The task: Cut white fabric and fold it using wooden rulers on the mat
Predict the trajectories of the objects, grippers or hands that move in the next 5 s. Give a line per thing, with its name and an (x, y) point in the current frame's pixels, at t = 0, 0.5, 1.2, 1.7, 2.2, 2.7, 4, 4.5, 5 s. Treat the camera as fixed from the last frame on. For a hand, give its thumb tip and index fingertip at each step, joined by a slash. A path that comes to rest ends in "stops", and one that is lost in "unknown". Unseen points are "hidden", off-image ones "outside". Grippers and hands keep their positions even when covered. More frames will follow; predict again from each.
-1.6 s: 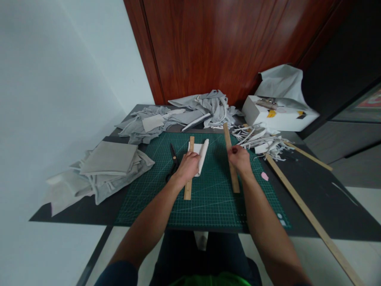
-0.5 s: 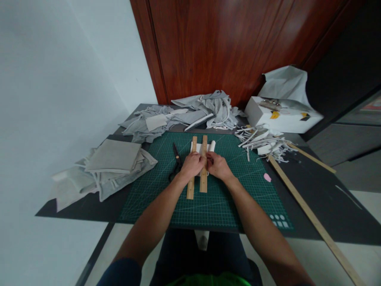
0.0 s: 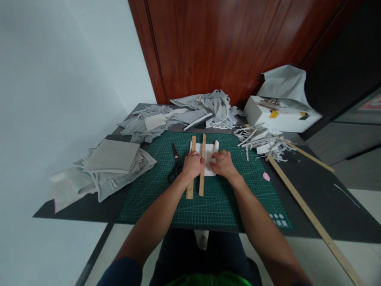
short wooden ruler: (202, 164) (205, 166) (219, 165) (232, 164) (228, 165) (232, 165) (236, 166) stops
black tailor scissors: (177, 160) (177, 160) (177, 160) (177, 160) (177, 160) (177, 160) (178, 167) (175, 161) (225, 155)
left hand: (202, 158)/(201, 161) (203, 161)/(203, 164) (192, 162)/(199, 154) (191, 161)/(196, 154) (192, 160)/(197, 154) (193, 160)/(196, 155) (180, 153)/(175, 150) (177, 148)/(175, 151) (221, 149)/(222, 152)
right hand: (211, 163)/(212, 158) (213, 159)/(212, 159) (216, 165)/(213, 158) (229, 164)/(223, 155) (226, 160)/(223, 156) (229, 164)/(227, 153) (214, 158)/(211, 156) (201, 161)/(197, 157) (217, 157)/(216, 152)

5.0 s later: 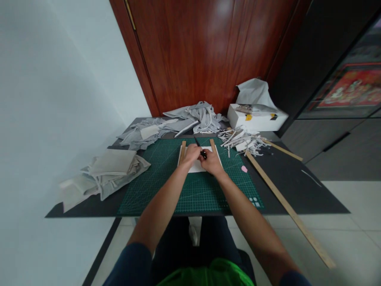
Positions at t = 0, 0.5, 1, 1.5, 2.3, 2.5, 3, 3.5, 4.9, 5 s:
white fabric piece: (199, 160) (199, 160) (199, 160) (198, 162) (195, 166) (195, 166) (193, 167) (196, 167) stops
short wooden ruler: (182, 159) (182, 159) (179, 164) (178, 166) (175, 172) (175, 172) (174, 174) stops
short wooden ruler: (217, 163) (217, 163) (217, 163) (217, 164) (215, 169) (214, 169) (213, 169) (214, 169) (209, 166) (209, 166)
black tailor scissors: (202, 153) (226, 150) (225, 150) (229, 154) stops
left hand: (204, 150)/(205, 152) (205, 150)/(210, 151) (185, 156)/(193, 152) (185, 161)/(188, 156) (180, 166)/(180, 157) (180, 167)/(180, 157) (179, 169)/(178, 159) (179, 169)/(178, 159) (172, 169)/(176, 160) (172, 169)/(176, 160)
right hand: (200, 157)/(200, 153) (225, 152)/(225, 149) (225, 153)/(226, 150) (208, 158)/(205, 153) (206, 165)/(203, 159) (206, 165)/(203, 159) (205, 166)/(202, 160) (211, 167)/(204, 161) (175, 176)/(176, 167) (175, 176)/(178, 166)

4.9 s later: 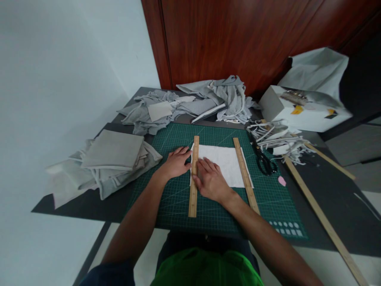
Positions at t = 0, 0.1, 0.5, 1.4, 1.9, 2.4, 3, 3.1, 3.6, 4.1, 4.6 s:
left hand: (189, 164)/(192, 152) (189, 164)/(192, 153) (188, 164)/(192, 152) (188, 162)/(192, 152) (188, 162)/(191, 152) (187, 162)/(191, 151) (187, 160)/(191, 150) (190, 159)/(193, 149) (201, 169)/(202, 155) (194, 169)/(196, 155) (231, 172)/(233, 157)
right hand: (194, 176)/(195, 163) (195, 176)/(196, 162) (194, 178)/(193, 162) (237, 164)/(231, 155) (240, 167)/(236, 154) (247, 167)/(238, 155) (247, 167)/(238, 155) (247, 167)/(238, 155) (248, 167)/(237, 156) (241, 169)/(232, 156) (240, 169)/(231, 155)

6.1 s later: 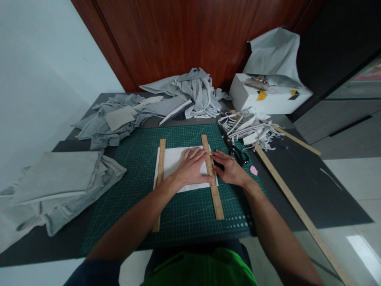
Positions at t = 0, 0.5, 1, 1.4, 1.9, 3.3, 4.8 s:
pink tailor's chalk: (254, 170) (254, 170) (254, 170) (254, 170) (254, 170) (254, 170) (201, 168)
right hand: (214, 166)/(207, 156) (214, 167)/(206, 156) (213, 166)/(207, 156) (214, 166)/(207, 156) (214, 166)/(207, 156) (214, 167)/(208, 156) (198, 159)/(204, 161)

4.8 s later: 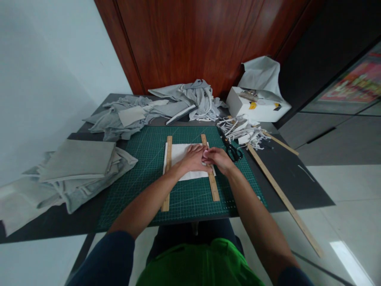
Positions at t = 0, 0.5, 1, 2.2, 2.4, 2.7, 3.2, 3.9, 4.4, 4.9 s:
pink tailor's chalk: (204, 159) (211, 151) (208, 145) (208, 146) (208, 146) (211, 149) (212, 150) (213, 155) (214, 160) (216, 166)
right hand: (201, 152)/(206, 154) (211, 150)/(211, 150) (210, 144)/(209, 144) (209, 144)/(208, 144) (210, 144)/(209, 145) (210, 148)/(209, 149) (211, 151)/(210, 151) (212, 154)/(211, 155) (213, 160)/(212, 161) (215, 166)/(214, 167)

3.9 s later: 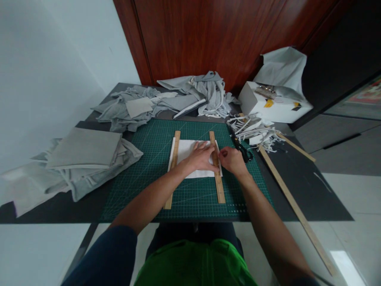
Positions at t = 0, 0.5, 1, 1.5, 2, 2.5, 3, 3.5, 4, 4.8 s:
pink tailor's chalk: (221, 153) (223, 159) (224, 165) (225, 176) (232, 160) hidden hidden hidden hidden hidden
left hand: (217, 172)/(218, 150) (217, 172)/(219, 148) (216, 171)/(218, 146) (216, 171)/(217, 145) (218, 171)/(217, 147) (217, 170)/(218, 146) (217, 169)/(216, 144) (217, 169)/(216, 144) (216, 170)/(217, 145) (211, 167)/(216, 148)
right hand: (220, 153)/(219, 153) (221, 159)/(220, 160) (222, 165)/(221, 167) (224, 176)/(223, 178) (233, 159)/(233, 159) (216, 160)/(213, 147) (220, 164)/(214, 150) (223, 165)/(215, 150) (219, 161)/(212, 148) (214, 161)/(212, 161)

